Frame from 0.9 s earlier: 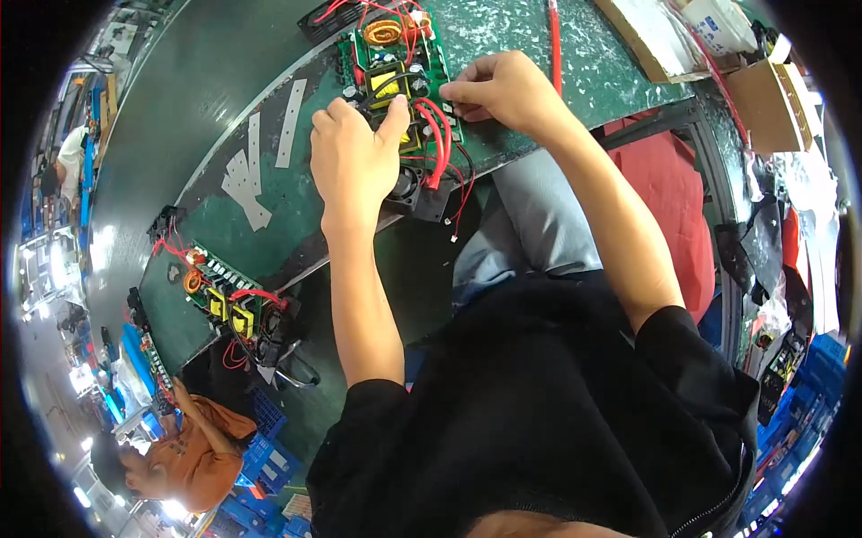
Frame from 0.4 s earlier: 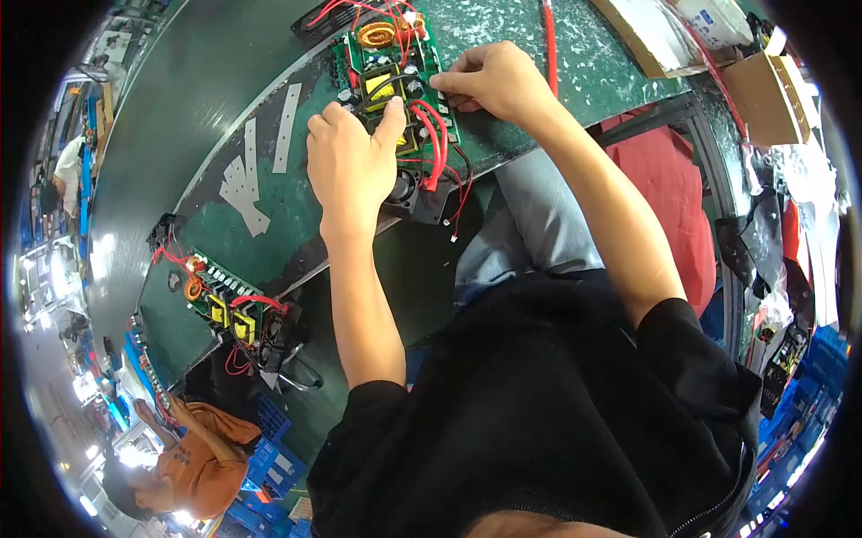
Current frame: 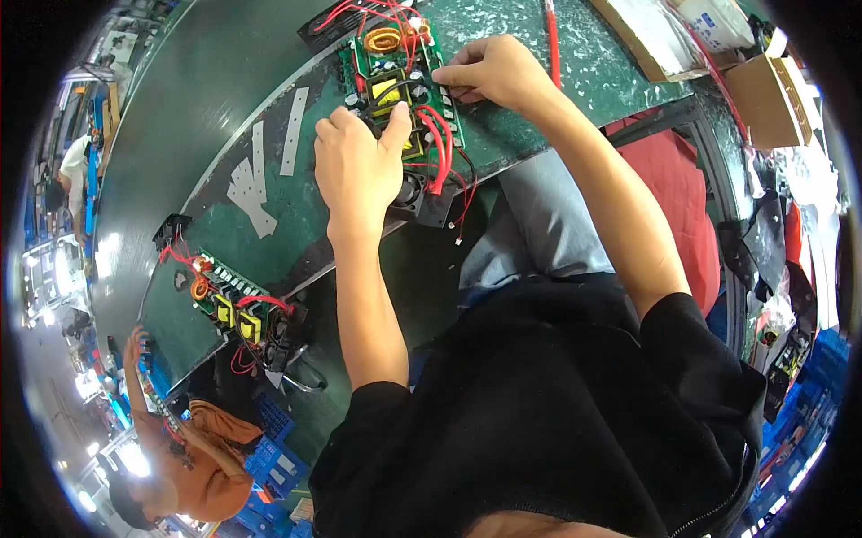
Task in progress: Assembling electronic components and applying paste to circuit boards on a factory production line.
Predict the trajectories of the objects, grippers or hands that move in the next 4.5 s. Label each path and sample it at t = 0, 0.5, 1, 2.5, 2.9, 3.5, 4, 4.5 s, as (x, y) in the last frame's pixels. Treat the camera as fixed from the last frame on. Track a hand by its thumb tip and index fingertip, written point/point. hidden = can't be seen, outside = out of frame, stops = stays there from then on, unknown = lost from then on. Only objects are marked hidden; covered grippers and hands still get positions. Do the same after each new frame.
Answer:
red-handled paste brush: (551, 19) (551, 19) (551, 19) (738, 61) (733, 32) (662, 69) (577, 66) (577, 66)
left hand: (406, 108)/(352, 126) (404, 110)/(351, 128) (402, 111)/(348, 126) (379, 119)/(335, 124) (381, 125)/(340, 121) (396, 122)/(344, 121) stops
right hand: (442, 76)/(455, 77) (439, 60)/(448, 61) (437, 61)/(447, 61) (739, 85)/(732, 77) (700, 27)/(700, 20) (669, 79)/(664, 75) (558, 86)/(560, 77) (562, 83)/(564, 77)

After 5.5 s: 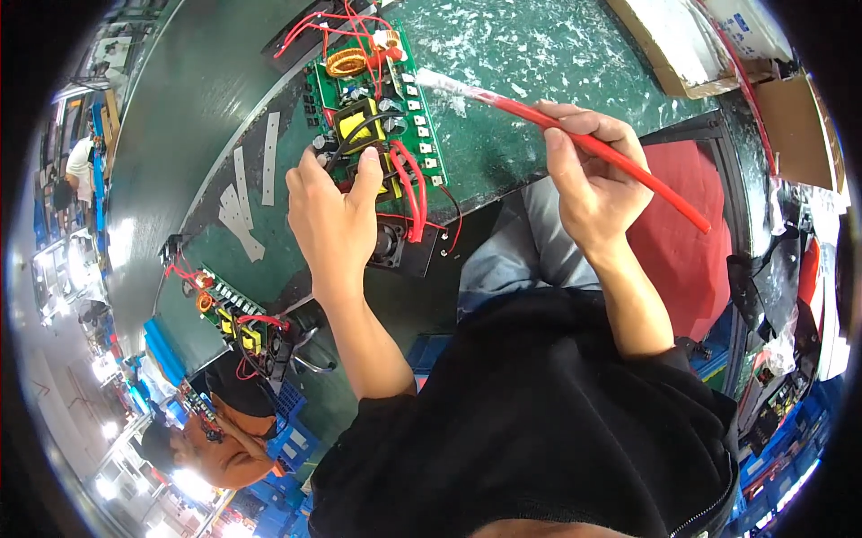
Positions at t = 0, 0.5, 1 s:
red-handled paste brush: (568, 132) (553, 144) (553, 165)
right hand: (551, 137)/(565, 117) (536, 144)/(548, 126) (543, 165)/(554, 149)

